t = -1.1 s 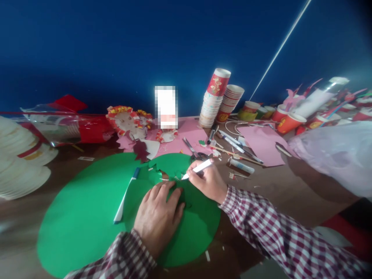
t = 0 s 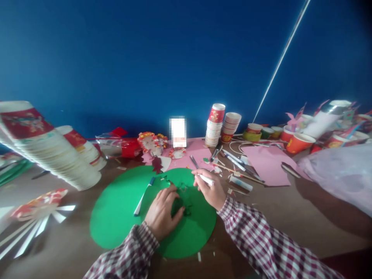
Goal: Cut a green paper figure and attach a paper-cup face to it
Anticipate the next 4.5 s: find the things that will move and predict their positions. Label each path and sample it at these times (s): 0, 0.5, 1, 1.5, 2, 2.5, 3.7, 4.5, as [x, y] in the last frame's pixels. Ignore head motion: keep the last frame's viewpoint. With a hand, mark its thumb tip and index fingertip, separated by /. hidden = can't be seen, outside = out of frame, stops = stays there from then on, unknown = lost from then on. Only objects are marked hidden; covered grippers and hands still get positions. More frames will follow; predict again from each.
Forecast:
white marker: [205, 180] [204, 175] [205, 172] [208, 172] [210, 169] [214, 167] [201, 189] [196, 192]
left hand: [180, 207]/[180, 199] [170, 198]/[175, 193] [173, 199]/[177, 194] [174, 200]/[176, 191] [172, 200]/[177, 190] [170, 199]/[173, 191] [174, 203]/[177, 195] [175, 203]/[178, 195]
right hand: [197, 174]/[193, 174] [204, 178]/[198, 164] [209, 171]/[203, 160] [210, 173]/[204, 161] [210, 171]/[206, 159] [216, 175]/[214, 168] [195, 187]/[195, 193] [190, 191]/[189, 192]

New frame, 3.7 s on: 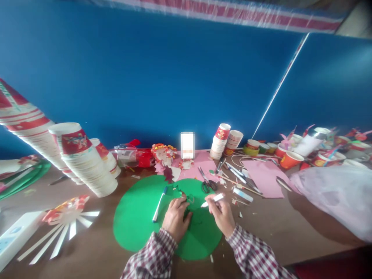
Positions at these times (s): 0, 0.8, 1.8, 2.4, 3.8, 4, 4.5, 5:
white marker: [213, 200] [209, 202] [207, 203] [207, 203] [214, 198] [220, 189] [221, 183] [224, 180]
left hand: [189, 211]/[191, 204] [189, 211]/[191, 204] [190, 211]/[191, 204] [190, 211]/[191, 204] [189, 211]/[191, 203] [188, 210]/[190, 201] [182, 204]/[187, 201] [186, 207]/[189, 206]
right hand: [209, 198]/[207, 203] [204, 201]/[202, 202] [202, 202]/[201, 203] [202, 202]/[201, 203] [209, 198]/[207, 190] [215, 194]/[217, 180] [225, 193]/[219, 178] [228, 192]/[220, 182]

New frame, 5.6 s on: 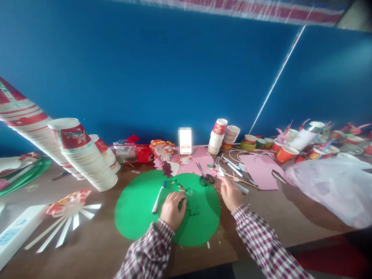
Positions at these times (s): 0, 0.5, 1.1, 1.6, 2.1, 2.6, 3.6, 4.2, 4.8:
white marker: [221, 174] [223, 182] [231, 180] [235, 180] [211, 182] [204, 191] [211, 190] [208, 191] [207, 191]
left hand: [184, 200]/[187, 199] [189, 208]/[190, 208] [198, 213]/[199, 206] [192, 210]/[193, 206] [195, 216]/[197, 210] [188, 205]/[192, 198] [161, 200]/[157, 196] [158, 207]/[160, 193] unknown
right hand: [223, 184]/[218, 177] [223, 184]/[221, 174] [227, 179]/[227, 176] [231, 177]/[230, 179] [203, 184]/[203, 183] [200, 190]/[196, 185] [204, 188]/[202, 185] [202, 190]/[199, 187] [201, 191]/[198, 187]

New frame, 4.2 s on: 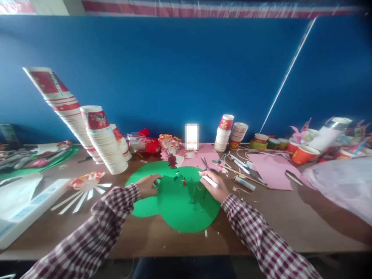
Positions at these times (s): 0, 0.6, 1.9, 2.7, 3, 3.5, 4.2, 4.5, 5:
white marker with blue cap: [157, 184] hidden [143, 157] [191, 172] [195, 172] [195, 173] [194, 177] stops
round green paper sheet with cutout: [189, 199] hidden [156, 187] stops

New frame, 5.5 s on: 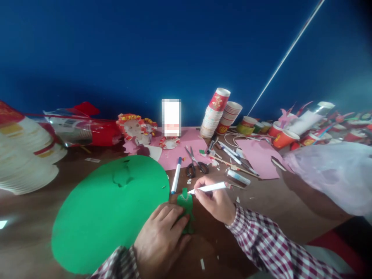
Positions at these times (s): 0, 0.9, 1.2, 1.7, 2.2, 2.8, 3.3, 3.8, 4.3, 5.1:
white marker: [209, 188] [205, 193] [207, 185] [205, 196] stops
right hand: [196, 190]/[196, 191] [194, 194]/[193, 194] [198, 184]/[196, 188] [191, 197]/[191, 199] stops

